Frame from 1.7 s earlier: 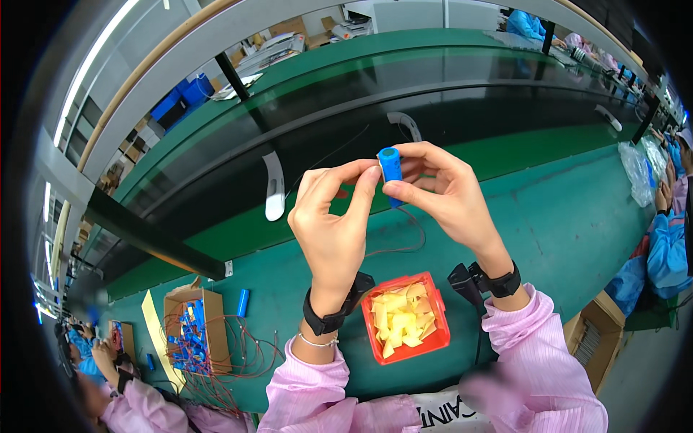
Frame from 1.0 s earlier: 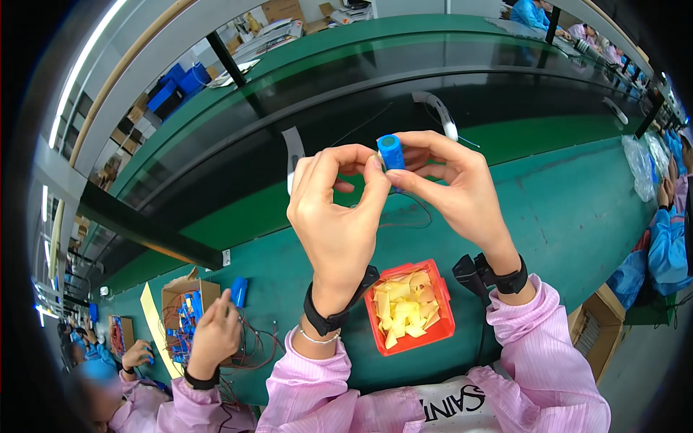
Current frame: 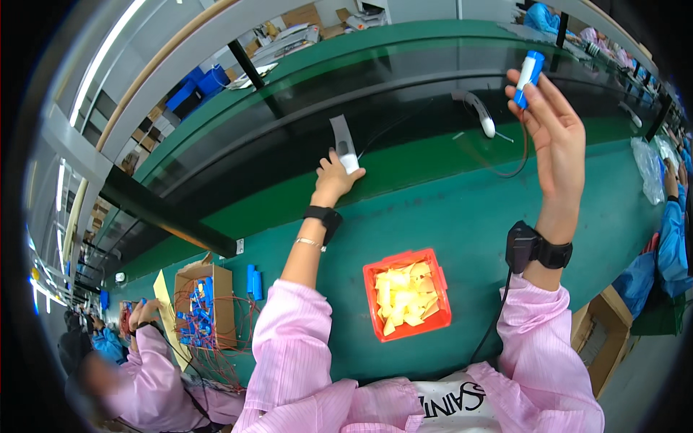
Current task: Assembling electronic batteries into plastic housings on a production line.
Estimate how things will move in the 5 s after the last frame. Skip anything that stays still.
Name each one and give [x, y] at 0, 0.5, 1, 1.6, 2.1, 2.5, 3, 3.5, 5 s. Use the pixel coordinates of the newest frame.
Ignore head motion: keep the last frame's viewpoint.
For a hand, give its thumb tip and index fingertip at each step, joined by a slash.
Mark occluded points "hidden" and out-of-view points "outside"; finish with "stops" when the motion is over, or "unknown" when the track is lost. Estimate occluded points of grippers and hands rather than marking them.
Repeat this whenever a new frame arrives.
blue battery with wire: [528, 79] [414, 125] [390, 166] [372, 174] [375, 174] [385, 173] [307, 162] [298, 173] hidden
white curved plastic housing: [344, 147] [373, 142] [383, 169] [379, 171] [375, 172] [379, 174] [314, 151] [387, 125] [387, 125]
blue battery with wire: [258, 285] [258, 285] [258, 285] [258, 285] [258, 285] [258, 285] [258, 285] [261, 279] [404, 121]
left hand: [365, 173]/[334, 148] [350, 130]/[368, 144] [374, 138]/[386, 158] [366, 137]/[380, 157] [360, 136]/[375, 155] [364, 136]/[378, 158] [325, 157]/[316, 151] [269, 286]/[250, 282] [392, 135]/[388, 128]
right hand: [536, 89]/[527, 70] [425, 142]/[415, 120] [420, 177]/[418, 161] [412, 184]/[406, 171] [399, 200]/[396, 179] [399, 201]/[401, 180] [425, 158]/[407, 126] [434, 158]/[416, 140] [410, 139]/[402, 121]

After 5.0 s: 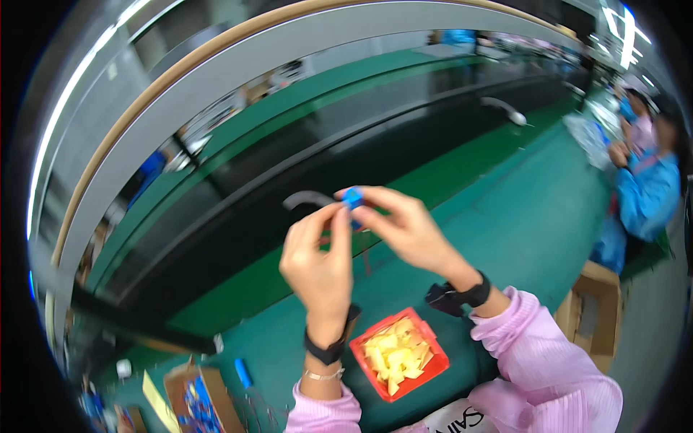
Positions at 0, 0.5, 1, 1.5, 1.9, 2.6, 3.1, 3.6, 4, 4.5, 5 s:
blue battery with wire: [353, 206] [381, 203] [375, 208] [371, 213] [394, 217] [364, 189] [367, 216] [352, 250] [342, 270] [322, 280] [319, 272]
yellow tape backing strip: hidden hidden hidden [324, 229] [334, 262] [354, 321] hidden hidden hidden hidden hidden
left hand: [339, 214]/[334, 207] [329, 219]/[328, 215] [328, 221]/[326, 219] [319, 220]/[324, 221] [325, 224]/[327, 221] [354, 313]/[364, 302] [339, 309]/[331, 280] [341, 300]/[334, 267] [322, 281]/[317, 262] [307, 272]/[298, 262] [301, 271]/[292, 260]
right hand: [359, 212]/[345, 193] [349, 231]/[338, 198] [346, 236]/[335, 198] [349, 232]/[337, 213] [353, 238]/[345, 207] [391, 204]/[376, 188] [399, 224]/[389, 204] [384, 249]/[370, 230] [381, 253]/[365, 235] [373, 259]/[347, 235] [373, 259]/[359, 237]

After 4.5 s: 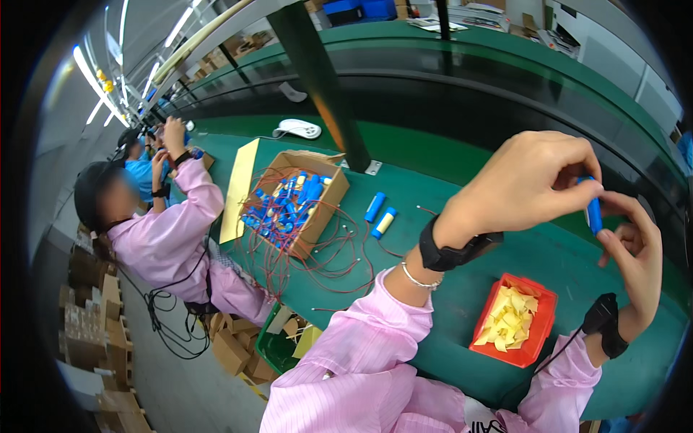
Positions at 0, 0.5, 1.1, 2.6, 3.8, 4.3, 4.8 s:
blue battery with wire: [591, 208] [592, 202] [596, 197] [575, 179] [551, 224] stops
white curved plastic housing: [298, 129] [298, 129] [298, 129] [528, 141] [584, 214] stops
left hand: [591, 192]/[586, 179] [590, 187]/[585, 174] [591, 175]/[590, 164] [513, 123]/[495, 137] [576, 182]/[544, 188] [577, 185]/[548, 189] [577, 187]/[550, 189]
right hand: [603, 234]/[602, 200] [597, 234]/[600, 211] [599, 219]/[600, 202] [592, 203]/[592, 187] [579, 235]/[581, 219] stops

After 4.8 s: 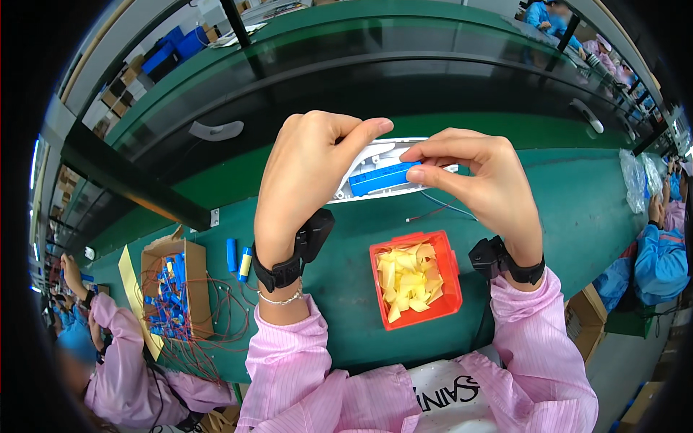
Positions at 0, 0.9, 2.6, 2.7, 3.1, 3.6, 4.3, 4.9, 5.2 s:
blue battery with wire: [384, 179] [386, 183] [445, 99] [445, 99] [445, 99] hidden hidden hidden hidden
white curved plastic housing: [384, 167] [385, 170] [446, 97] stops
white curved plastic housing: [215, 131] [215, 131] [279, 103] [279, 104] [350, 176] [384, 208] stops
blue battery with wire: [245, 264] [245, 264] hidden hidden hidden [244, 258] [413, 146] [410, 141] [403, 145]
yellow tape backing strip: [245, 264] [245, 264] hidden hidden hidden hidden [383, 151] stops
left hand: [385, 125]/[362, 142] [380, 126]/[354, 149] [312, 105]/[303, 87] [309, 102]/[303, 85] [289, 173]/[304, 160] [251, 254]/[238, 249] [383, 153]/[377, 137] [375, 154]/[372, 141] [376, 155]/[370, 151]
right hand: [414, 174]/[409, 155] [418, 184]/[408, 162] [526, 115]/[518, 89] [526, 113]/[518, 88] [489, 115]/[475, 94] [462, 131]/[445, 113] [398, 172]/[382, 115] [397, 166]/[394, 124] [394, 169]/[389, 124]

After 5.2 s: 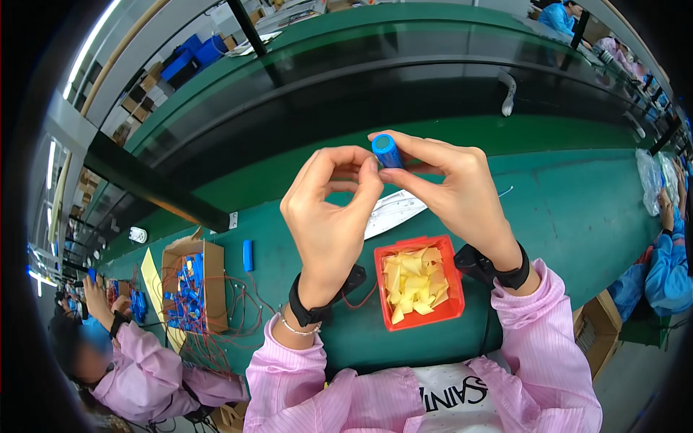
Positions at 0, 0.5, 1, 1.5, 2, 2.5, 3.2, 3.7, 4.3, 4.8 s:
white curved plastic housing: [394, 211] [394, 211] [394, 211] [383, 209] [380, 184] [357, 195] [351, 201] [349, 204] [276, 148] [276, 148]
blue battery with wire: [387, 154] [390, 154] [497, 74] [571, 59] [399, 160] [367, 202] [353, 212] [357, 216] hidden hidden
yellow tape backing strip: [379, 155] [377, 154] [375, 169] hidden hidden hidden hidden hidden hidden hidden
left hand: [372, 162]/[366, 159] [367, 150]/[369, 146] [368, 168]/[375, 164] [363, 219]/[347, 210] [342, 141]/[332, 176] [318, 135]/[319, 177] [315, 139]/[318, 177] [321, 138]/[326, 177] [326, 158]/[309, 144] [268, 246]/[249, 238]
right hand: [391, 176]/[385, 133] [389, 174]/[373, 122] [523, 106]/[476, 95] [586, 92]/[563, 69] [426, 168]/[415, 150] [395, 207]/[386, 188] [378, 224]/[380, 205] [377, 232]/[376, 215] [397, 191]/[375, 167] [401, 193]/[381, 174]

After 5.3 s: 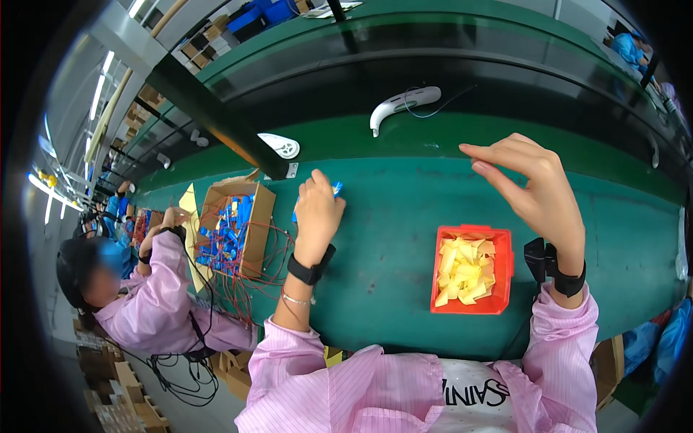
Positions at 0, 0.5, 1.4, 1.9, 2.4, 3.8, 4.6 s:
blue battery with wire: [335, 189] [501, 121] [504, 117] [526, 110] [585, 98] [463, 129] [491, 180]
white curved plastic housing: [278, 145] [278, 145] [278, 145] [278, 145] [278, 145] [477, 106] [547, 157]
yellow tape backing strip: hidden [493, 117] [477, 111] [512, 122] hidden hidden hidden
left hand: [335, 196]/[325, 185] [481, 128]/[484, 108] [458, 105]/[467, 108] [498, 135]/[496, 108] [434, 145]/[439, 140] [412, 89]/[468, 84] [474, 111]/[521, 145]
right hand: [481, 169]/[472, 146] [504, 131]/[489, 104] [520, 117]/[503, 93] [545, 111]/[521, 93] [598, 105]/[579, 88] [479, 156]/[479, 126] [506, 149]/[504, 110]

